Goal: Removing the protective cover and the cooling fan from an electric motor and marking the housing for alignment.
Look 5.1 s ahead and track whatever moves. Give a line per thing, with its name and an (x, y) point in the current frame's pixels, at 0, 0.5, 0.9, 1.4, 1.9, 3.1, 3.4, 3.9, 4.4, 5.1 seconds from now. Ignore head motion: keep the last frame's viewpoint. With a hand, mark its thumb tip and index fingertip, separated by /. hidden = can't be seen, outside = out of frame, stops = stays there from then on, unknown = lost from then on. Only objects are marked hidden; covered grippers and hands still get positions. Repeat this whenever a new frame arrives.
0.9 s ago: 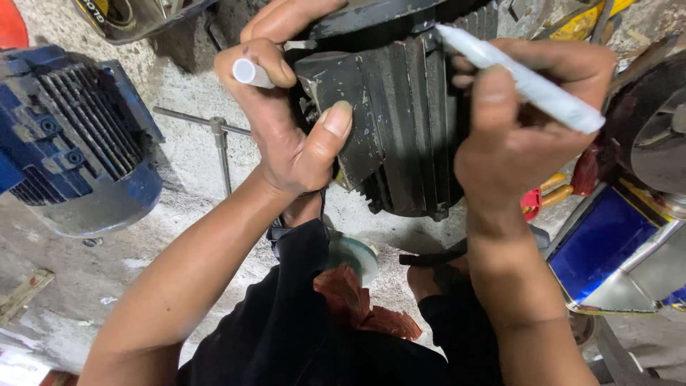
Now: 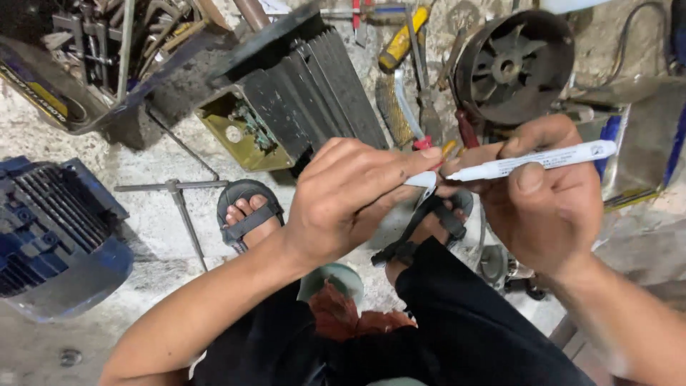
white marker pen: (533, 161) (538, 192) (523, 194) (493, 147) (442, 5) hidden hidden hidden hidden hidden
white marker cap: (420, 180) (439, 187) (449, 193) (430, 161) (371, 81) hidden hidden hidden hidden hidden
dark grey finned electric motor: (300, 96) (300, 96) (300, 96) (300, 96) (300, 96) (315, 129) (324, 122) (319, 117) (328, 120) (351, 146)
left hand: (415, 187)/(424, 155) (432, 197)/(444, 166) (437, 195)/(451, 174) (433, 170)/(437, 150) (351, 102)/(327, 24) (275, 119)/(229, 56) (280, 116)/(230, 49) (317, 150)/(239, 64) (322, 154)/(246, 62) (380, 108)/(342, 51)
right hand: (521, 175)/(511, 151) (520, 199)/(518, 182) (476, 205)/(486, 182) (441, 149)/(451, 146) (425, 35)/(398, 16) unknown

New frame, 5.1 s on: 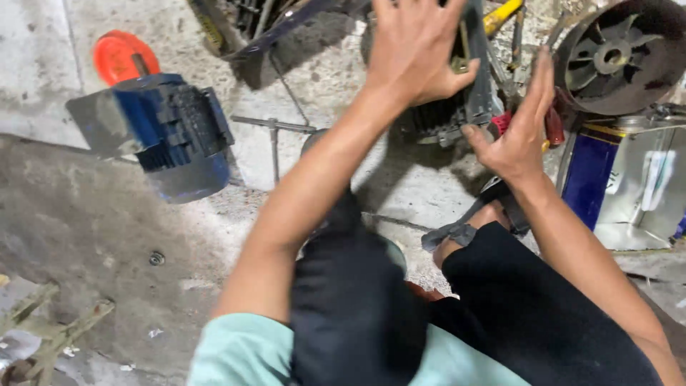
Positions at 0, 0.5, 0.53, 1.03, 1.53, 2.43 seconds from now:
dark grey finned electric motor: (442, 86) (403, 133) stops
T-handle socket wrench: (274, 152) (274, 152) (274, 152) (273, 162) (149, 192) (477, 232)
left hand: (476, 57)/outside (426, 104)/(411, 76) (389, 117)/(380, 88) (266, 210)/(281, 214) (130, 237)/(141, 243) (447, 182)/(467, 188)
right hand: (468, 127)/(541, 60) (462, 142)/(491, 103) (463, 142)/(489, 105) (439, 139)/(446, 111) (572, 225)/(584, 202) (502, 274)/(496, 273)

